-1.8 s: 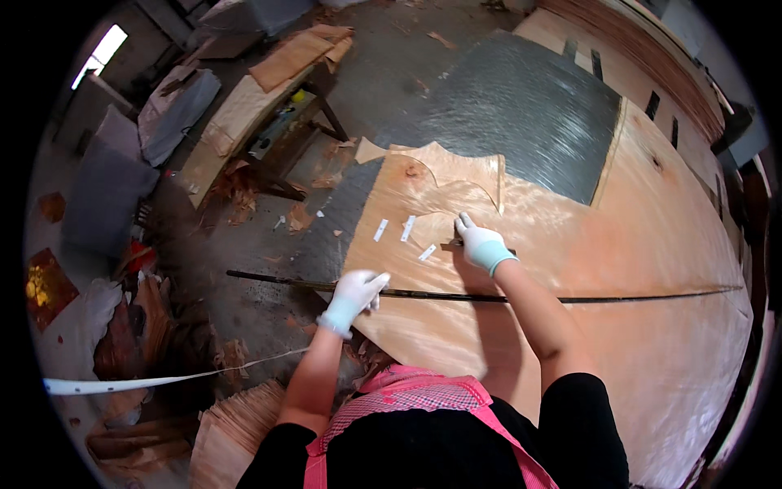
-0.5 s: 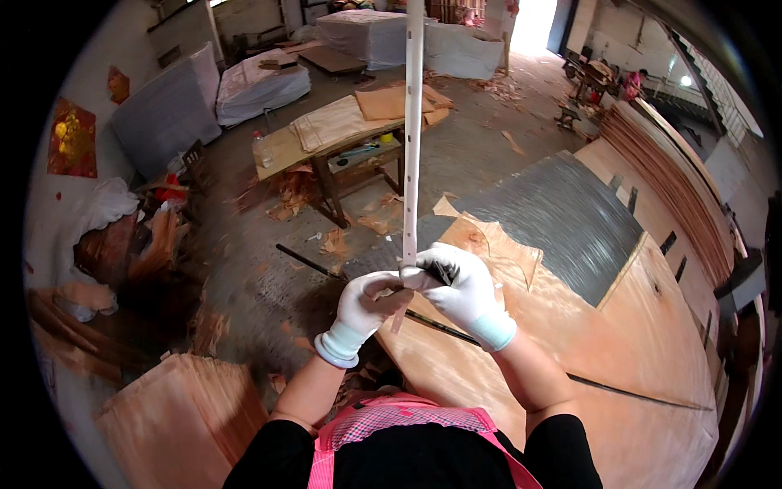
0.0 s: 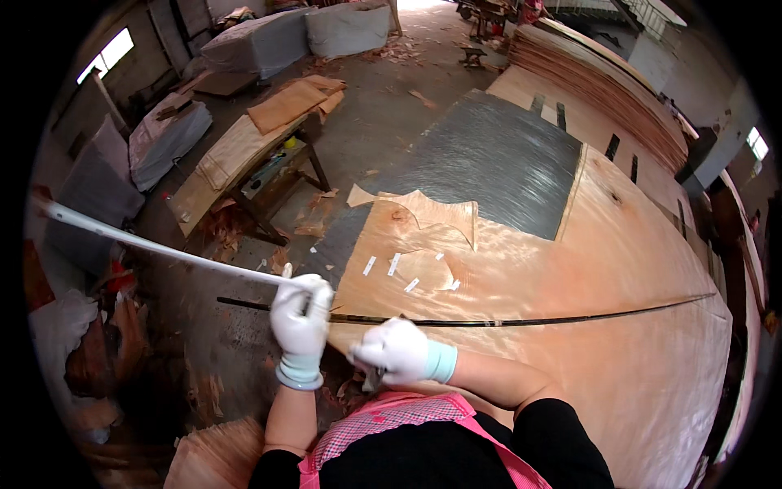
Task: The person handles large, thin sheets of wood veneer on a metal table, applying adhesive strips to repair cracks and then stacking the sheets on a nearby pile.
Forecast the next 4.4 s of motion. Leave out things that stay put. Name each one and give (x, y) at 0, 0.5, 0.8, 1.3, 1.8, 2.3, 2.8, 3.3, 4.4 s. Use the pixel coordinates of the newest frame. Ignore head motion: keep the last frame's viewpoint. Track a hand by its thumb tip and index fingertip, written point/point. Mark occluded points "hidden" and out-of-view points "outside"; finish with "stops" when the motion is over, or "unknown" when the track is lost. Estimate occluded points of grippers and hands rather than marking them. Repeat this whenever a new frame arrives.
small dark utility knife: (373, 373) (431, 289) (484, 216) (467, 207) (445, 213) (406, 222) (400, 233) (398, 213) (441, 206)
scalloped veneer scrap: (430, 211) (430, 211) (428, 215) (410, 205) (404, 219) (397, 220) (403, 223) (398, 217) (405, 212)
long white perforated tape: (165, 251) (191, 362) stops
short white tape strip: hidden (403, 298) (384, 290) (358, 266) (375, 207) stops
left hand: (332, 291)/(327, 281) (394, 307)/(396, 308) (385, 283)/(391, 286) (356, 263)/(363, 264) (384, 224)/(371, 209) (380, 226)/(373, 213) (383, 227)/(373, 215) (393, 229)/(371, 213) (393, 227)/(367, 211)
right hand: (371, 359)/(356, 351) (429, 289)/(420, 275) (470, 215)/(480, 219) (448, 196)/(454, 202) (435, 218)/(440, 219) (407, 230)/(406, 224) (414, 241)/(402, 226) (424, 211)/(399, 209) (428, 217)/(433, 218)

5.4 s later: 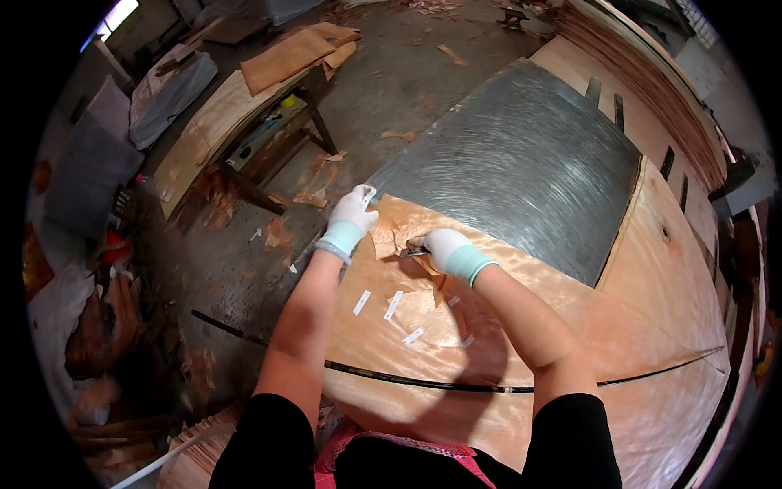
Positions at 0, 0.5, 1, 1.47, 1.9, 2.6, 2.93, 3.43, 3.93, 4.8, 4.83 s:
small dark utility knife: (418, 252) (417, 257) (419, 258) (414, 258) (415, 261) (418, 264) (420, 261) (453, 250) (451, 228) (418, 379) (420, 380)
scalloped veneer scrap: (391, 235) (285, 249) hidden hidden hidden hidden hidden hidden hidden hidden hidden
short white tape strip: (368, 198) (257, 215) (395, 236) (389, 241) (389, 244) (384, 252) (399, 235) stops
left hand: (369, 214)/(366, 192) (270, 218)/(265, 207) (402, 235)/(401, 238) (397, 237)/(398, 242) (399, 236)/(397, 241) (380, 260)/(372, 265) (351, 238)/(348, 242) (419, 274)/(419, 278) (422, 251)/(407, 243) (307, 412)/(303, 401) (308, 418)/(305, 408)
right hand: (428, 253)/(415, 248) (427, 254)/(418, 250) (428, 254)/(420, 251) (423, 255)/(401, 228) (421, 263)/(407, 229) (415, 263)/(393, 245) (415, 261)/(391, 244) (430, 264)/(436, 268) (450, 239)/(448, 230) (414, 386)/(415, 381) (414, 389)/(415, 385)

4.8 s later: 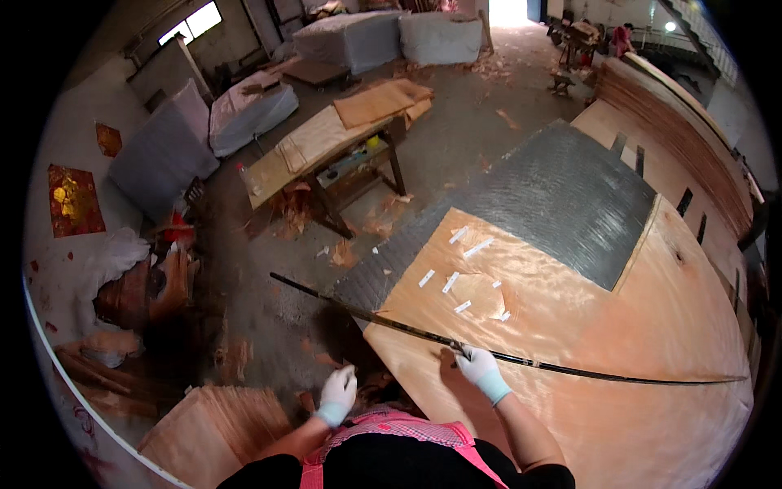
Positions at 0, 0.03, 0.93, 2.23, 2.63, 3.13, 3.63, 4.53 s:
long black rod: (519, 361) (519, 361) (519, 361) (474, 361) (507, 374) (405, 361) (399, 314) (412, 278)
small dark utility knife: (459, 351) (461, 353) (400, 392) (463, 217) (489, 254) hidden hidden hidden
large veneer sheet with taped patches: (562, 355) (562, 355) (562, 355) (561, 390) (579, 423) (577, 445) (533, 472) (517, 434)
left hand: (352, 378)/(351, 370) (351, 386)/(349, 379) (293, 387)/(294, 384) (292, 285)/(296, 279) (302, 281)/(301, 282) (331, 325)/(325, 323) (348, 306)/(343, 302) (370, 268)/(367, 265)
right hand: (456, 355)/(456, 355) (455, 359)/(456, 359) (387, 392)/(386, 386) (457, 216)/(480, 216) (476, 244)/(492, 247) (372, 443)/(373, 443) (329, 408)/(327, 406) (387, 377)/(381, 375)

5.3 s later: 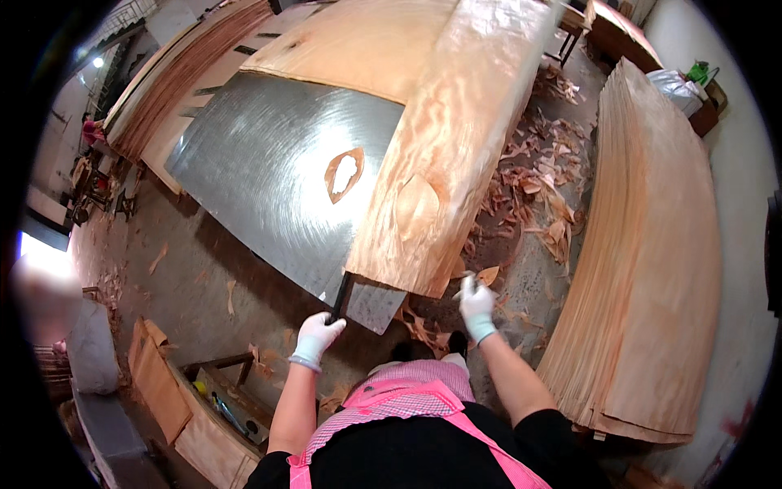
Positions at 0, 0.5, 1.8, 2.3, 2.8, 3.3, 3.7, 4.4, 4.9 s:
long black rod: (342, 293) (420, 335) (652, 473) (683, 460) (690, 449) (688, 436) (679, 439) (672, 458) (670, 454)
large veneer sheet with taped patches: (452, 134) (476, 91) (687, 310) (705, 318) (713, 336) (710, 327) (690, 334) (685, 356) (689, 357)
left hand: (343, 323)/(339, 328) (422, 383)/(421, 376) (526, 340)/(540, 337) (525, 349)/(532, 341) (594, 400)/(595, 397) (586, 380)/(588, 380) (580, 395)/(580, 391) (599, 404)/(594, 405) (624, 410)/(614, 406)
right hand: (461, 281)/(465, 273) (430, 276)/(422, 282) (665, 462)/(654, 476) (684, 458)/(681, 457) (690, 447)/(688, 445) (689, 432)/(687, 430) (688, 428)/(685, 430) (685, 434)/(682, 437) (683, 437)/(678, 437)

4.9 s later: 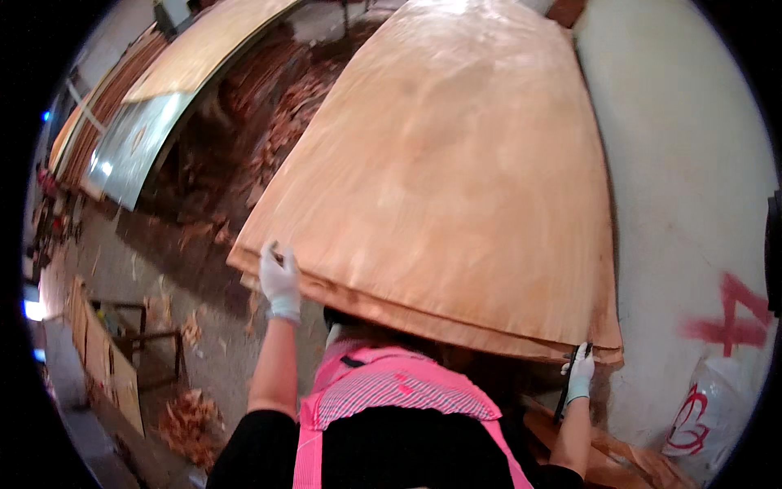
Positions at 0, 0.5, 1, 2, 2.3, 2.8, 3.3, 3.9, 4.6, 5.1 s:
long black rod: (571, 373) (572, 360) (622, 347) (452, 117) (385, 92) (238, 97) (182, 74) (174, 73) (169, 80) (150, 83)
small dark utility knife: hidden hidden hidden hidden hidden (252, 154) (204, 120) (198, 92) (197, 78) (186, 58)
large veneer sheet with taped patches: (446, 171) (491, 135) (501, 140) (210, 3) stops
large veneer sheet with an open hole: (208, 43) (208, 43) (208, 43) (208, 43) (208, 43) (208, 43) (208, 43) (161, 34) (162, 33) (154, 33)
left hand: (291, 251)/(277, 247) (372, 276)/(349, 250) (374, 276)/(352, 250) (342, 276)/(321, 248) (211, 278)/(198, 261) (167, 244)/(170, 237) (158, 186)/(159, 194) (149, 180)/(149, 189) (150, 183)/(152, 190) (144, 186)/(145, 194)
right hand: (584, 340)/(578, 342) (562, 374)/(558, 385) (614, 371)/(611, 380) (464, 231)/(454, 248) (385, 205)/(376, 223) (245, 151)/(242, 166) (199, 126)/(204, 126) (199, 93)/(202, 81) (190, 76)/(203, 69) (178, 62)/(179, 66)

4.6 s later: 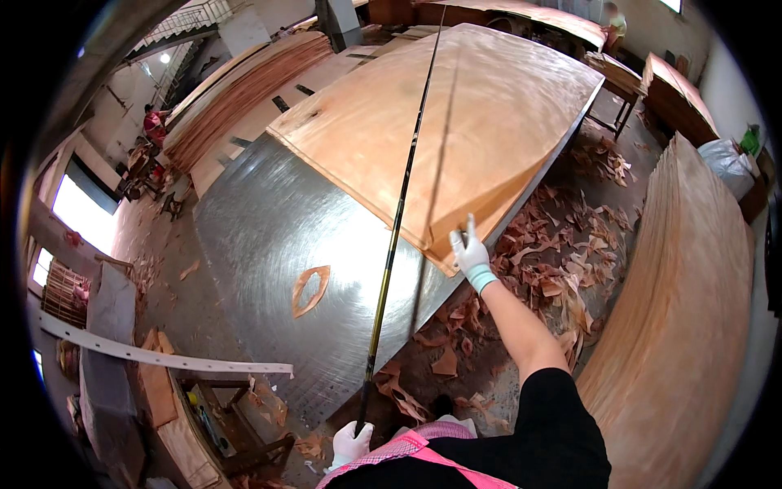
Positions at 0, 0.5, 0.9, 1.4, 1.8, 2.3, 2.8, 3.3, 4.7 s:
long black rod: (402, 199) (364, 192) (307, 206) (319, 200) (369, 216) (371, 282) (324, 309) (294, 314) (277, 307)
small dark utility knife: (464, 238) (452, 184) (439, 96) (462, 235) (470, 330) (472, 405) (396, 375) hidden (384, 407)
large veneer sheet with an open hole: (452, 128) (438, 111) (431, 70) (453, 125) (453, 191) (429, 275) (358, 300) (274, 312) (274, 312)
oval veneer ring offcut: (310, 291) (310, 291) (310, 291) (310, 291) (310, 291) (308, 317) (306, 342) (305, 366) hidden
left hand: (369, 427)/(369, 432) (361, 434)/(362, 445) (343, 435)/(345, 444) (343, 428)/(345, 438) (351, 419)/(353, 431) (330, 441)/(335, 451) (296, 443)/(299, 452) (267, 433)/(269, 440) (259, 407)/(254, 401)
right hand: (456, 232)/(474, 219) (433, 179)/(434, 191) (429, 71)/(427, 77) (501, 274)/(499, 277) (552, 383)/(553, 383) (456, 406)/(462, 411) (381, 379)/(385, 376) (336, 396)/(336, 392) (377, 411)/(389, 424)

